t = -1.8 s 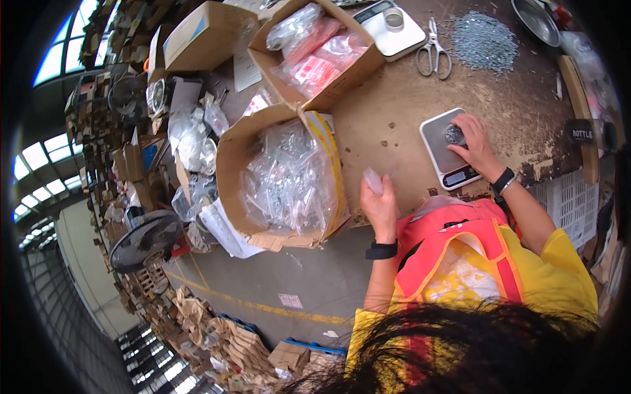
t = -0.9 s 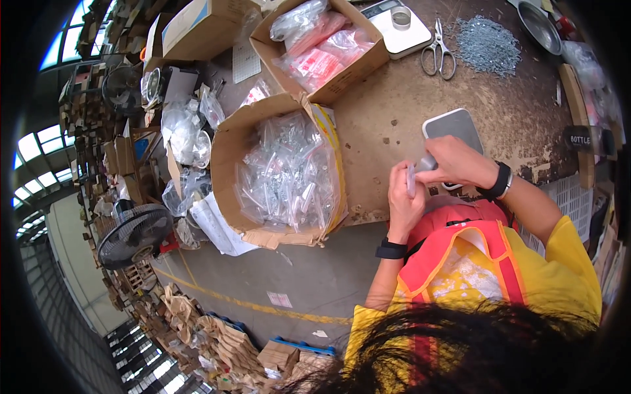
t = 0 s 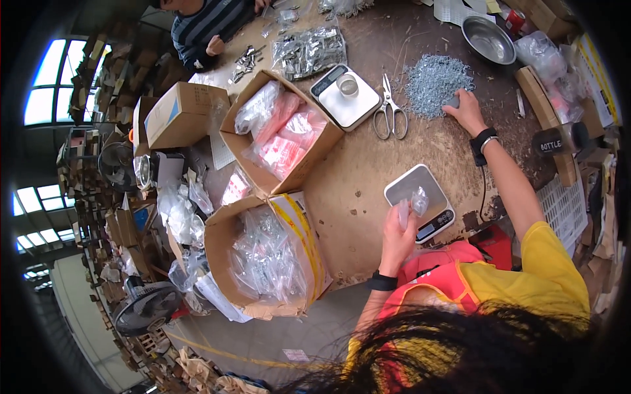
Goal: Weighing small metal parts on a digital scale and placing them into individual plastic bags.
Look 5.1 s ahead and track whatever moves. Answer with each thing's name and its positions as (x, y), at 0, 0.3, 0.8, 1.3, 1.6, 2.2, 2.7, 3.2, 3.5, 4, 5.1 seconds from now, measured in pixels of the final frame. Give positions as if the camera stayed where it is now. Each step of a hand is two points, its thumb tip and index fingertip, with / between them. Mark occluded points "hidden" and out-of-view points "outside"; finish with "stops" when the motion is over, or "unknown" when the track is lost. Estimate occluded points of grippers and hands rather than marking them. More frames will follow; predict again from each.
small clear measuring cup: (453, 101) (467, 114) (470, 107) (466, 118) (442, 176) (430, 194) stops
bundle of empty zip bags: (403, 213) (379, 229) (367, 244) (382, 242) (403, 213) (379, 240) (386, 240) (390, 240) (395, 241) (390, 257) (402, 246)
small clear zip bag: (420, 201) (422, 202) (422, 202) (422, 202) (423, 198) (388, 228) (403, 222) (408, 225) (416, 233) (428, 233) (445, 228)
left hand: (411, 213)/(409, 205) (392, 225)/(388, 221) (380, 240)/(375, 237) (401, 237)/(390, 232) (419, 209)/(412, 209) (385, 234)/(382, 232) (396, 234)/(393, 230) (399, 233)/(397, 232) (406, 235)/(404, 230) (411, 241)/(410, 237) (426, 233)/(423, 231)
right hand: (447, 109)/(458, 95) (459, 119)/(469, 102) (468, 112)/(472, 97) (460, 125)/(465, 105) (441, 187)/(439, 163) (455, 123)/(460, 119) (451, 122)/(455, 118) (438, 163)/(438, 160) (428, 235)/(424, 227) (442, 224)/(441, 215) (464, 208)/(474, 198)

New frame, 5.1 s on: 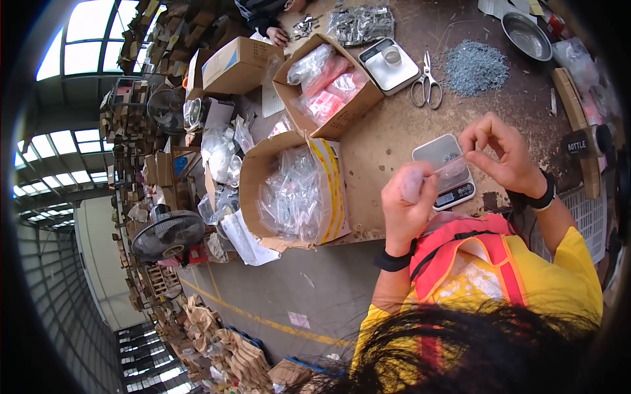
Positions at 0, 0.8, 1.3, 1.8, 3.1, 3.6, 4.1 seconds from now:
bundle of empty zip bags: (411, 184) (437, 185) (289, 226) (398, 191) (397, 185) (395, 200) (412, 196)
left hand: (434, 177)/(431, 174) (448, 178)/(445, 177) (265, 211)/(280, 201) (376, 179)/(388, 169) (380, 177)/(387, 167) (396, 189)/(394, 181) (418, 183)/(417, 188)
right hand: (470, 157)/(479, 147) (461, 168)/(459, 153) (455, 149)/(457, 138) (431, 188)/(435, 180) (450, 145)/(454, 141) (455, 148)/(453, 145) (461, 161)/(462, 159)

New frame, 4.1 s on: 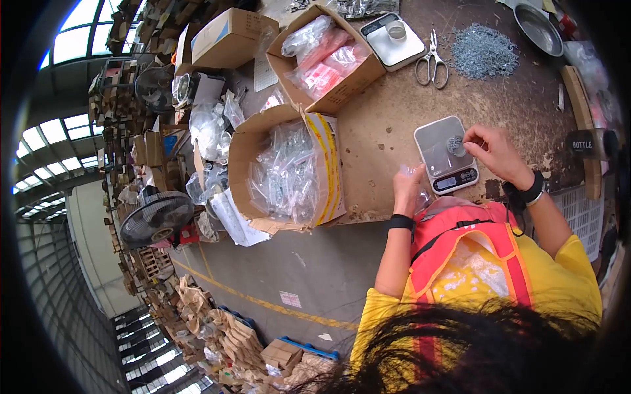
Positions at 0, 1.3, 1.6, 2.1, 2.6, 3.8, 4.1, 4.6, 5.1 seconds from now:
bundle of empty zip bags: (411, 177) (402, 166) (414, 166) (380, 174) (379, 175) (375, 181) (378, 180) (374, 183) (372, 182)
small clear zip bag: (442, 151) (441, 143) (434, 166) (407, 174) (405, 167) (402, 171) (405, 171) (402, 171) (397, 169)
left hand: (418, 164)/(417, 169) (422, 158)/(422, 161) (435, 160)/(432, 162) (396, 162)/(394, 164) (396, 163)/(394, 165) (391, 171)/(391, 173) (394, 171)/(392, 173) (391, 173)/(389, 175) (388, 172)/(387, 174)
right hand: (468, 145)/(469, 143) (451, 148)/(449, 128) (439, 158)/(446, 157) (458, 151)/(458, 141) (454, 149)/(454, 142) (451, 151)/(452, 144) (451, 150)/(452, 145) (466, 126)/(467, 121) (468, 143)/(470, 139)

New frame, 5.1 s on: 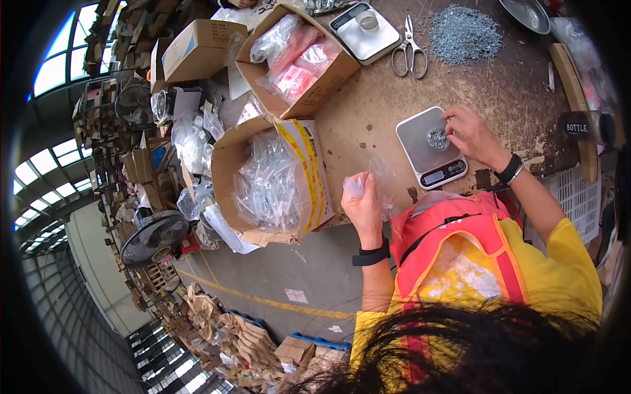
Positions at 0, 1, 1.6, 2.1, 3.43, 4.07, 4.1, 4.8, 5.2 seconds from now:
right hand: (454, 135)/(455, 131) (438, 142)/(437, 139) (437, 143)/(438, 138) (446, 137)/(445, 135) (462, 88)/(462, 80) (460, 136)/(459, 125) (459, 137)/(458, 127) (447, 135)/(448, 135) (447, 138)/(447, 135)

